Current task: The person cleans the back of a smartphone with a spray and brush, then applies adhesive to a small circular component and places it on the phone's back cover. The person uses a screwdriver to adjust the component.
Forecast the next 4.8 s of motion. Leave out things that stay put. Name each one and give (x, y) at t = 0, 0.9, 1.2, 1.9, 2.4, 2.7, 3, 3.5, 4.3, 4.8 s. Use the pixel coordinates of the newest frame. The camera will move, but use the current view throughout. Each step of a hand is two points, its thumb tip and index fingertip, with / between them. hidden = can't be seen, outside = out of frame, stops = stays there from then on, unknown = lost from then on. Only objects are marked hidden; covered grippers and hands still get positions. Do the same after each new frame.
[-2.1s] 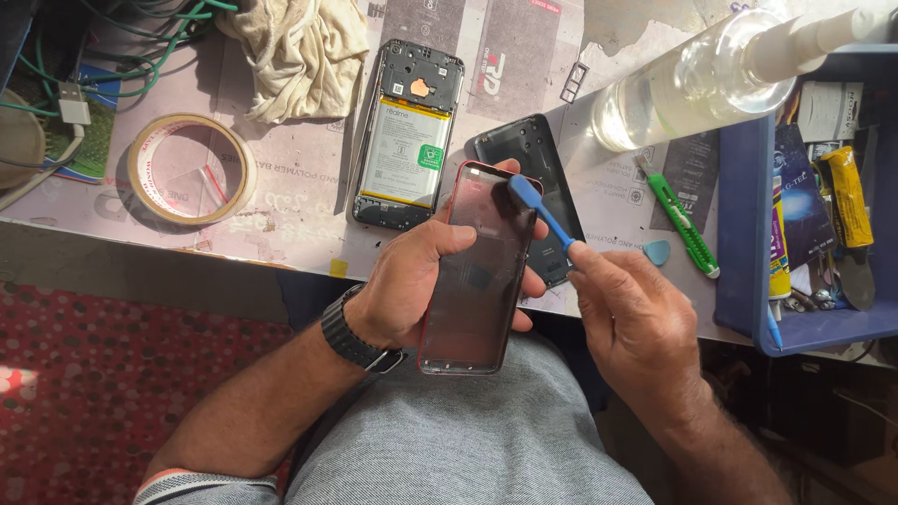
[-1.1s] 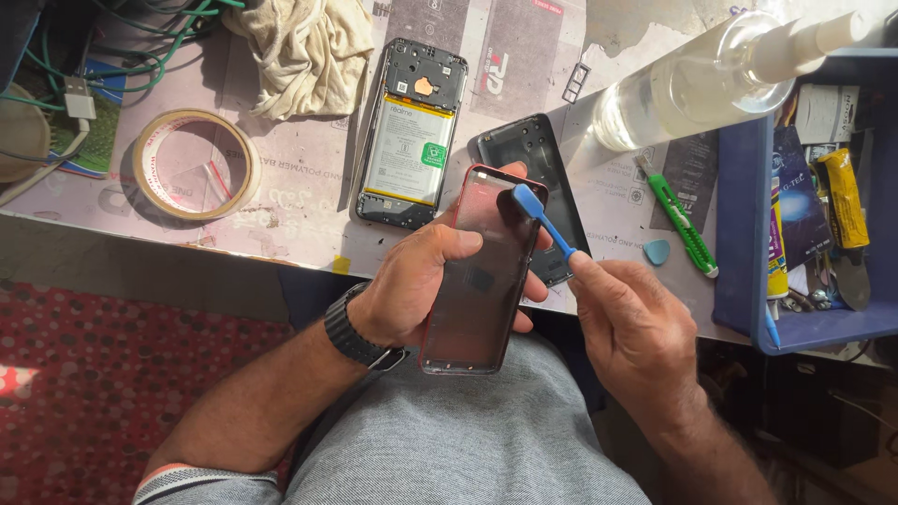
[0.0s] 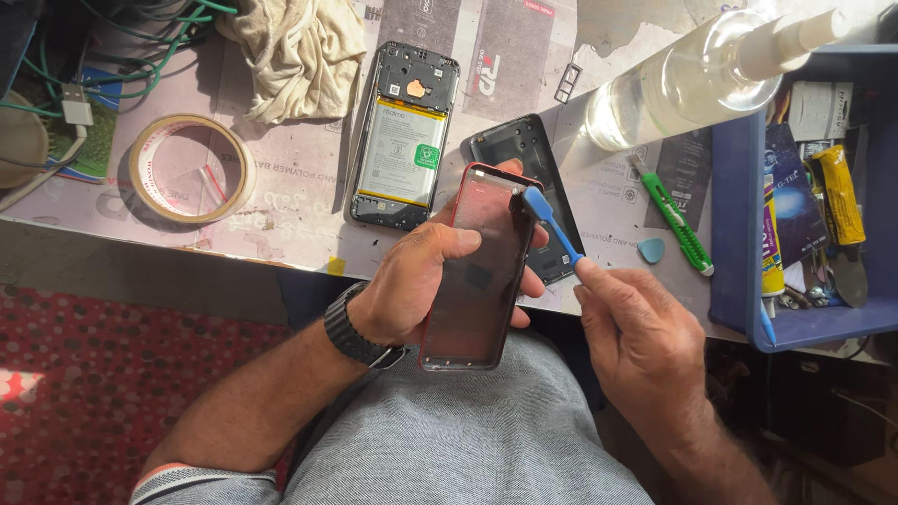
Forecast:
red phone back cover: (480, 268) (549, 222) (582, 243) (582, 243) (582, 243) (582, 243) (579, 232) (548, 254) (502, 297) (500, 295)
blue toothbrush: (567, 244) (762, 239) (756, 212) (745, 187) (724, 173) (741, 243) (684, 278) (695, 282) (590, 273) (593, 272)
left hand: (471, 236)/(516, 172) (559, 174)/(536, 149) (756, 129)/(754, 56) (817, 23)/(826, 27) (815, 23)/(818, 8) (649, 181)/(638, 91) (578, 241)/(552, 158) (547, 221)/(564, 203) (489, 273)/(543, 235) (493, 272)/(545, 217)
right hand: (582, 288)/(588, 258) (752, 266)/(781, 222) (754, 234)/(769, 182) (748, 211)/(755, 154) (716, 198)/(741, 144) (747, 264)/(753, 216) (694, 301)/(691, 253) (686, 314)/(701, 264) (613, 317)/(617, 281) (606, 313)/(607, 278)

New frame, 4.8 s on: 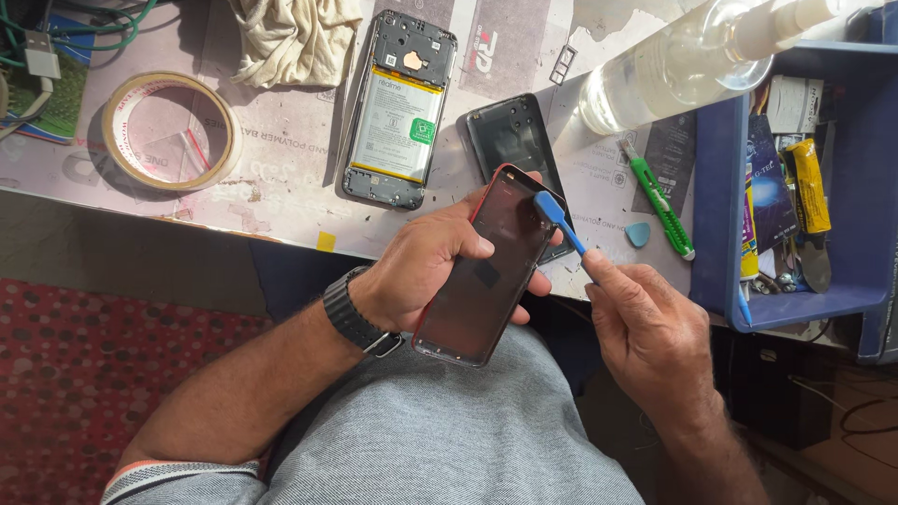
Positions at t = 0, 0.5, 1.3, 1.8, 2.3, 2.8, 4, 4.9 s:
red phone back cover: (488, 265) (489, 264) (492, 259) (491, 255) (499, 259) (503, 255) (505, 287) (504, 287)
blue toothbrush: (578, 245) (575, 239) (576, 236) (599, 236) (595, 237) (602, 233) (613, 195) (607, 183)
left hand: (482, 243)/(533, 192) (483, 240)/(535, 181) (483, 236)/(531, 173) (483, 231)/(532, 167) (488, 238)/(537, 172) (493, 234)/(543, 175) (492, 274)/(536, 198) (497, 279)/(535, 198)
right hand: (589, 286)/(592, 250) (589, 284)/(593, 248) (591, 280)/(594, 246) (597, 282)/(605, 246) (599, 284)/(604, 250) (606, 279)/(611, 245) (582, 241)/(598, 185) (559, 231)/(576, 171)

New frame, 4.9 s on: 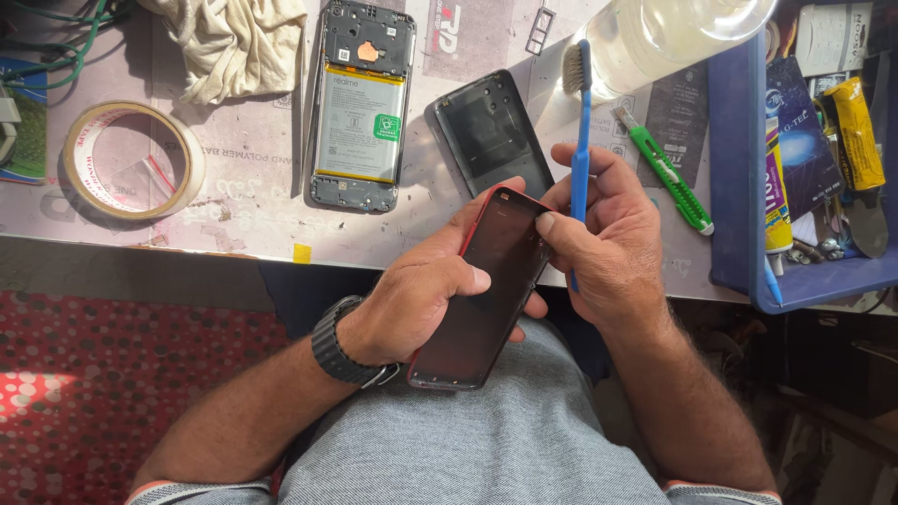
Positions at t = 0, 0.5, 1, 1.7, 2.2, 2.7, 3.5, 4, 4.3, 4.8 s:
red phone back cover: (484, 289) (484, 288) (461, 264) (476, 276) (478, 278) (487, 282) (480, 291) (490, 277) (508, 261) (570, 266)
blue toothbrush: (579, 168) (585, 175) (607, 195) (589, 190) stops
left hand: (473, 282)/(515, 187) (469, 276)/(511, 185) (447, 230)/(502, 187) (461, 243)/(515, 196) (467, 243)/(520, 200) (480, 265)/(516, 198) (464, 256)/(522, 214) (474, 248)/(524, 191) (504, 266)/(522, 174) (574, 315)/(535, 189)
right hand: (543, 221)/(559, 152) (571, 226)/(569, 157) (599, 227)/(619, 184) (546, 228)/(559, 193) (551, 231)/(571, 202) (546, 222)/(556, 203) (570, 241)/(575, 212) (496, 287)/(539, 205) (506, 319)/(541, 196) (599, 306)/(561, 211)

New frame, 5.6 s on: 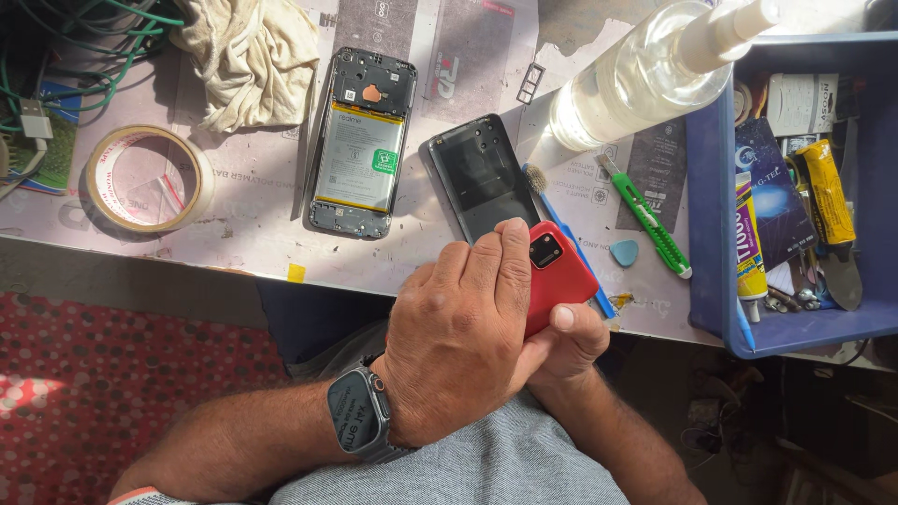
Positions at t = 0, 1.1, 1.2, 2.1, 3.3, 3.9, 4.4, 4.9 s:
red phone back cover: (553, 283) (448, 331) (448, 334) (457, 319) (463, 327) stops
left hand: (544, 338)/(513, 216) (418, 266)/(499, 271) (419, 265)/(501, 276) (437, 279)/(492, 241) (459, 297)/(501, 257) (460, 294)/(500, 257) (452, 281)/(501, 248) (457, 288)/(503, 254)
right hand: (564, 312)/(528, 243) (510, 288)/(530, 243) (515, 287)/(529, 243) (508, 272)/(518, 258) stops

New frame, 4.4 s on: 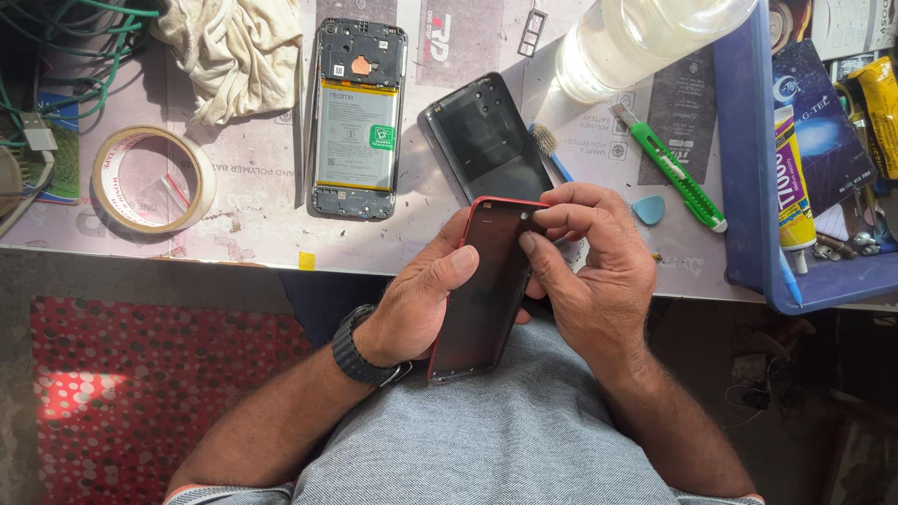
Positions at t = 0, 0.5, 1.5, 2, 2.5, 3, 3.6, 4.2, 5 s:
red phone back cover: (484, 290) (480, 295) (474, 289) (481, 284) (470, 237) (502, 202) (515, 166) (538, 191) (498, 195)
yellow adhesive tube: (881, 116) (881, 116) (881, 116) (881, 116) (881, 116) (895, 109) (813, 293) (705, 267) (702, 280)
left hand: (466, 250)/(516, 211) (472, 257)/(520, 218) (454, 238)/(508, 210) (467, 244)/(503, 215) (469, 195)/(470, 161) (490, 174)/(477, 132) (517, 198)/(520, 171) (534, 174)/(540, 160) (550, 158)/(562, 152)
right hand: (527, 235)/(538, 222) (527, 239)/(535, 223) (521, 240)/(532, 216) (532, 240)/(548, 219) outside (867, 152)/outside (809, 329)/(788, 279) (693, 276)/(687, 242) (683, 287)/(685, 255)

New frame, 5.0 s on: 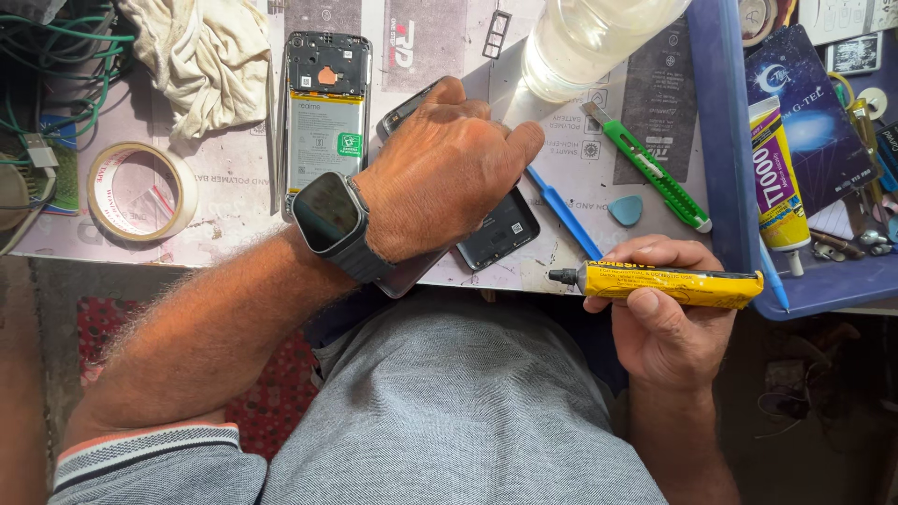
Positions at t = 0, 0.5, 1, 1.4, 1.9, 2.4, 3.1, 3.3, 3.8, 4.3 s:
red phone back cover: (421, 260) (421, 260) (421, 260) (421, 260) (407, 175) (385, 169) stops
yellow adhesive tube: (665, 285) (656, 271) (630, 266) (534, 294) (477, 229) (664, 272) (666, 306) (661, 306) (659, 307) (664, 312)
left hand: (501, 161)/(512, 155) (477, 189)/(472, 127) (439, 217)/(428, 157) (410, 240)/(391, 183) (358, 211)/(336, 156) (470, 263)/(475, 231) (492, 273)/(497, 262) (488, 274)/(498, 257) (469, 278)/(476, 260) (485, 278)/(478, 276)
right hand: (641, 292)/(645, 258) (637, 284)/(634, 249) (600, 278)/(608, 244) (501, 308)/(505, 275) (441, 244)/(450, 213) (638, 277)/(643, 254) (635, 311)/(647, 281) (632, 309)/(644, 280) (632, 316)/(643, 286) (636, 318)/(652, 296)

